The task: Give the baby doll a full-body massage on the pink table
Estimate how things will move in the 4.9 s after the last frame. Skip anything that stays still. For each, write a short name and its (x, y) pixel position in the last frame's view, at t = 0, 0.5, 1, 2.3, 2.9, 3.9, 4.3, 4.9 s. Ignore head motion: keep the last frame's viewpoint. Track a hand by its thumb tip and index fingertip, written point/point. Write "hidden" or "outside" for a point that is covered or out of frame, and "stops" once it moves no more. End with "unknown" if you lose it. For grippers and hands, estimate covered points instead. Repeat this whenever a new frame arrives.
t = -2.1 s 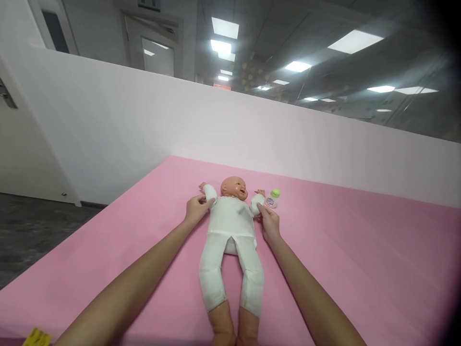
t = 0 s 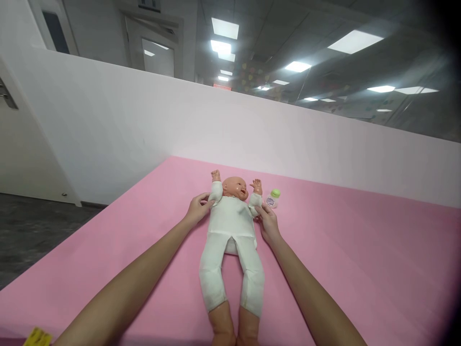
baby doll in white outfit: (232, 227) (232, 227) (232, 226) (231, 227) (232, 227) (229, 217) stops
left hand: (217, 200)/(218, 196) (218, 201)/(219, 197) (215, 197)/(213, 195) (217, 201)/(218, 195) (216, 197)/(209, 208) stops

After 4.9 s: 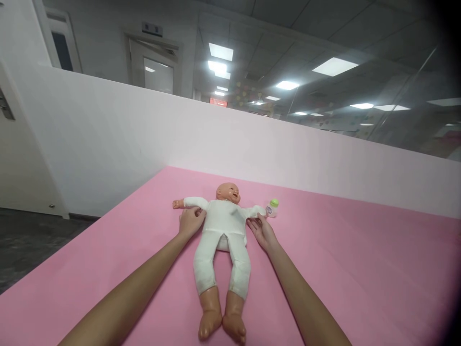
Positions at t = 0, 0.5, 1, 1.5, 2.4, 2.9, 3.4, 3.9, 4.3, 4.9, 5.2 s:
left hand: (205, 211)/(203, 217) (205, 211)/(202, 219) (196, 225)/(204, 218) (195, 273)/(218, 271) (210, 270)/(230, 271) (215, 266)/(228, 265) (215, 266)/(229, 262) (219, 261)/(231, 263) (215, 244)/(225, 245) (203, 229)/(215, 227) (214, 246)/(225, 245)
right hand: (256, 212)/(257, 214) (261, 214)/(260, 212) (262, 213)/(260, 211) (261, 213)/(260, 211) (263, 213)/(260, 212) (263, 213)/(262, 213) (257, 214)/(260, 211) (253, 215)/(261, 206) (246, 217)/(248, 209) (243, 224)/(242, 214) (249, 215)/(253, 209)

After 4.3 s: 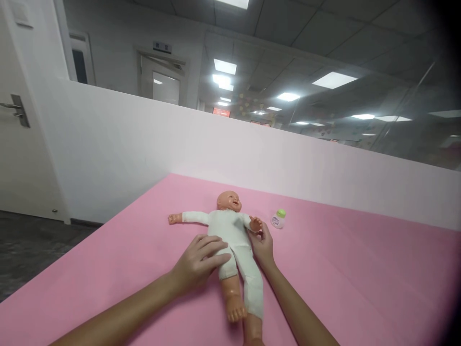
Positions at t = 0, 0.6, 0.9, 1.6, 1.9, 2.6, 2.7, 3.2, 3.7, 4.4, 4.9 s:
left hand: (219, 256)/(229, 258) (206, 239)/(219, 237) (218, 258)/(229, 258) (218, 264)/(234, 260) (223, 260)/(237, 260) (218, 267)/(232, 263) (218, 268)/(233, 264) (220, 250)/(234, 248) (217, 252)/(231, 248) (216, 253)/(228, 249) (216, 260)/(229, 253)
right hand: (250, 228)/(252, 219) (247, 234)/(246, 224) (253, 226)/(258, 219) (254, 226)/(258, 215) (251, 228)/(256, 215) (250, 229)/(252, 220) (251, 229)/(253, 219) (248, 232)/(247, 222) (245, 234)/(243, 222) (243, 234)/(241, 224) (247, 230)/(248, 220)

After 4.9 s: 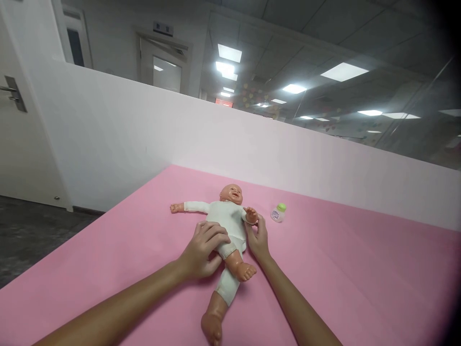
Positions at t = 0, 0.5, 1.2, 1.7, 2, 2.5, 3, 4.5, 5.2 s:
left hand: (217, 250)/(230, 243) (217, 244)/(231, 237) (217, 249)/(228, 244) (216, 240)/(231, 234) (213, 241)/(228, 237) (216, 242)/(229, 237) (216, 243)/(229, 238) (221, 237)/(229, 230) (222, 238)/(227, 232)
right hand: (248, 222)/(249, 212) (245, 228)/(241, 219) (249, 221)/(248, 213) (244, 226)/(240, 217) (246, 224)/(243, 216) (246, 224)/(242, 216) (246, 227)/(241, 216) (246, 221)/(243, 212) (248, 218)/(246, 210)

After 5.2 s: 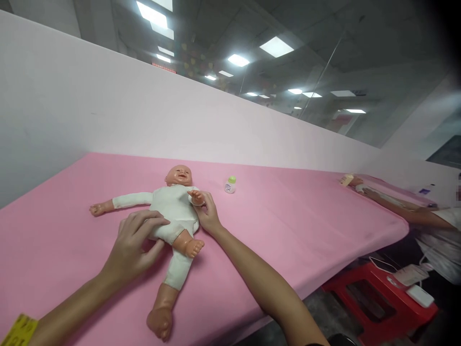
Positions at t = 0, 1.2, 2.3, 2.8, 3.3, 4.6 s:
left hand: (162, 234)/(167, 225) (151, 240)/(163, 229) (148, 243)/(163, 230) stops
right hand: (195, 202)/(192, 194) (192, 208)/(188, 199) (193, 207)/(187, 199) (192, 208)/(188, 198) (191, 208)/(186, 198) (192, 208)/(184, 200)

